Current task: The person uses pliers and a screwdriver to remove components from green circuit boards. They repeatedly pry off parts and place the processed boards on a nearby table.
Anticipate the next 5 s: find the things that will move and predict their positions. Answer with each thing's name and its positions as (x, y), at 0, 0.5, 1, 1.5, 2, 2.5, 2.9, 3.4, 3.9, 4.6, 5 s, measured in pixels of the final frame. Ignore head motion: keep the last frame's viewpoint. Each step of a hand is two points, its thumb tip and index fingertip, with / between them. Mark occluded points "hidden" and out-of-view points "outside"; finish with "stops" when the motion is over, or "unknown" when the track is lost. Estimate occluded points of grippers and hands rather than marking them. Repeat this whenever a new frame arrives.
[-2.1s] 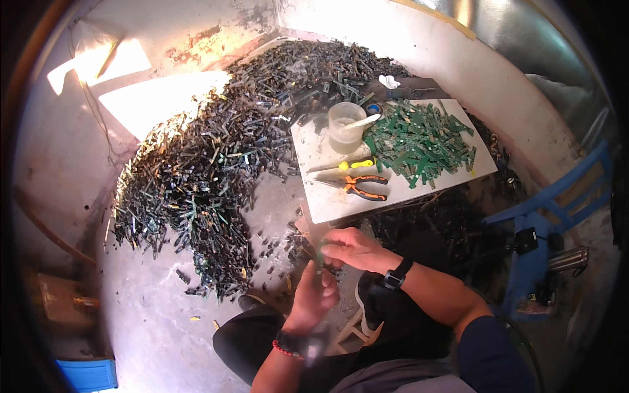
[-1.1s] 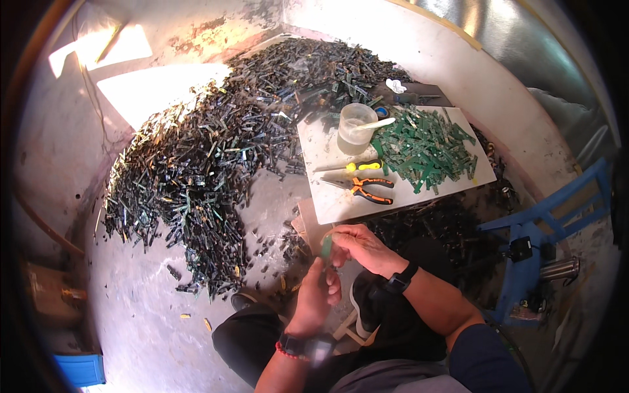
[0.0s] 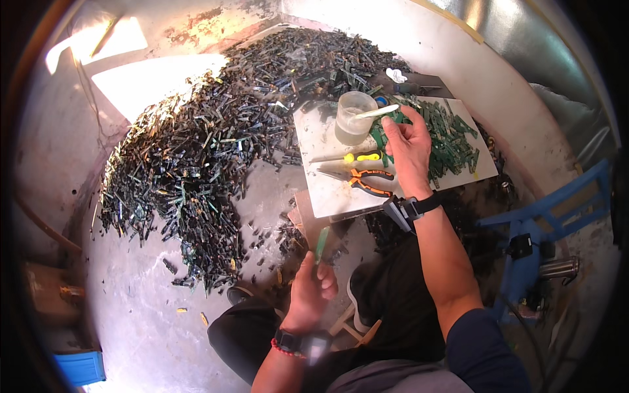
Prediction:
narrow green circuit board: (321, 244) (321, 240) (319, 240) (315, 240) (311, 244) (312, 248) (312, 250) (314, 255) (310, 244) (306, 248) (321, 254)
orange and black pliers: (357, 179) (357, 179) (357, 179) (364, 193) (356, 268) (358, 262) (357, 267) (350, 297) (350, 278) (351, 273) (363, 297)
left hand: (307, 253)/(319, 276) (308, 251)/(317, 272) (306, 250)/(317, 274) (302, 249)/(315, 270) (301, 254)/(314, 275) (302, 255)/(317, 277) (299, 255)/(320, 281) (320, 265)/(330, 277) (307, 259)/(329, 274) (308, 263)/(328, 284) (329, 270)/(337, 293)
right hand: (386, 120)/(398, 110) (392, 131)/(397, 127) (373, 196)/(378, 167) (380, 203)/(377, 210) (373, 282)/(364, 254) (379, 266)/(370, 243) (374, 278)/(372, 263) (356, 318)/(353, 315) (358, 296)/(359, 277) (365, 286)/(356, 276) (376, 321)/(369, 317)

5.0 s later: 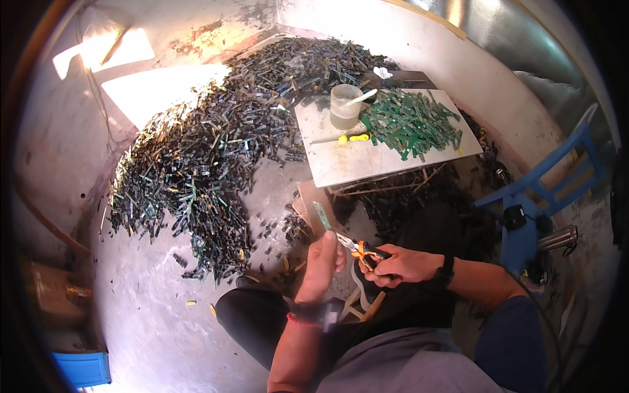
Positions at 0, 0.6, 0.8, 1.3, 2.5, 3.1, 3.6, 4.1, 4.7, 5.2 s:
narrow green circuit board: (322, 218) (327, 247) (323, 238) (325, 230) (327, 225) (339, 229) (325, 195) (326, 180) (322, 179) (321, 177)
orange and black pliers: (361, 251) (370, 249) (364, 240) (357, 251) (360, 160) stops
pale green toothbrush: (356, 100) (356, 100) (356, 100) (356, 100) (356, 100) (356, 100) (356, 100) (370, 106) (372, 114) (371, 111)
left hand: (329, 231)/(338, 255) (312, 232)/(339, 255) (312, 233)/(336, 257) (332, 238)/(344, 255) (343, 237)/(353, 257) (328, 229)/(344, 251) (307, 210)/(323, 231) (306, 192)/(319, 215) (309, 190)/(321, 212) (312, 188)/(323, 209)
right hand: (375, 276)/(368, 273) (385, 258)/(383, 245) (383, 247)/(381, 236) (369, 271)/(371, 265) (334, 224)/(335, 237) (343, 221)/(355, 225) (364, 107)/(375, 95) (384, 112)/(387, 108) (390, 127)/(390, 118) (393, 130)/(390, 129)

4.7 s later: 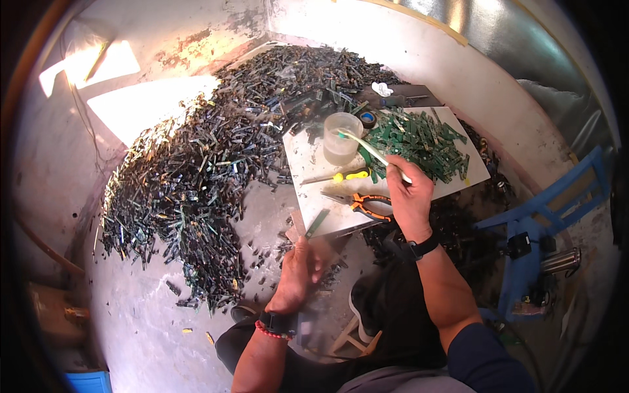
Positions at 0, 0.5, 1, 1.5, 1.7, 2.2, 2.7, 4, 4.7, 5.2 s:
narrow green circuit board: (316, 224) (316, 220) (311, 221) (312, 219) (312, 222) (315, 220) (309, 224) (312, 219) (324, 263) (315, 237)
pale green toothbrush: (374, 153) (372, 147) (351, 214) (343, 225) (350, 220) (339, 233) (352, 218) (348, 205) (300, 246) (310, 201)
left hand: (302, 238)/(316, 259) (305, 235)/(318, 255) (299, 232)/(315, 253) (294, 230)/(314, 248) (294, 231)/(313, 248) (298, 233)/(311, 246) (294, 236)/(305, 249) (299, 239)/(309, 254) (304, 247)/(311, 270) (309, 242)/(322, 269)
right hand: (395, 167)/(395, 157) (398, 170)/(394, 167) (370, 227)/(371, 223) (370, 230)/(369, 227) (373, 228)/(371, 226) (371, 233)/(369, 231) (375, 226)/(372, 224) (372, 216)/(371, 210) (326, 258)/(323, 254) (322, 227)/(324, 227)

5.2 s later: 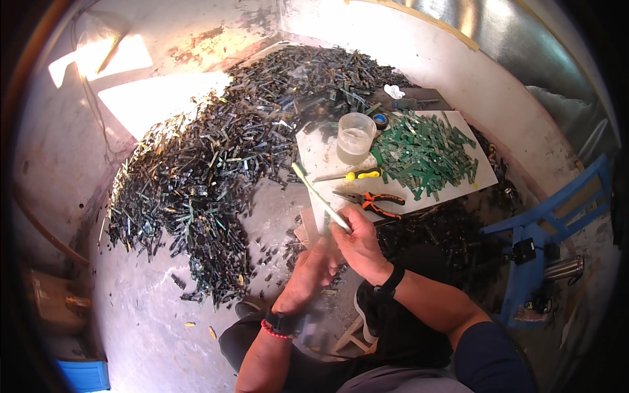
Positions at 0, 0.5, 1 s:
narrow green circuit board: (325, 234) (313, 224) (319, 224)
pale green toothbrush: (321, 198) (349, 186) (347, 220)
left hand: (319, 238)/(331, 266) (309, 234)/(321, 254) (308, 228)/(321, 248)
right hand: (332, 225)/(334, 224) (355, 213)/(356, 216) (369, 224)/(374, 232)

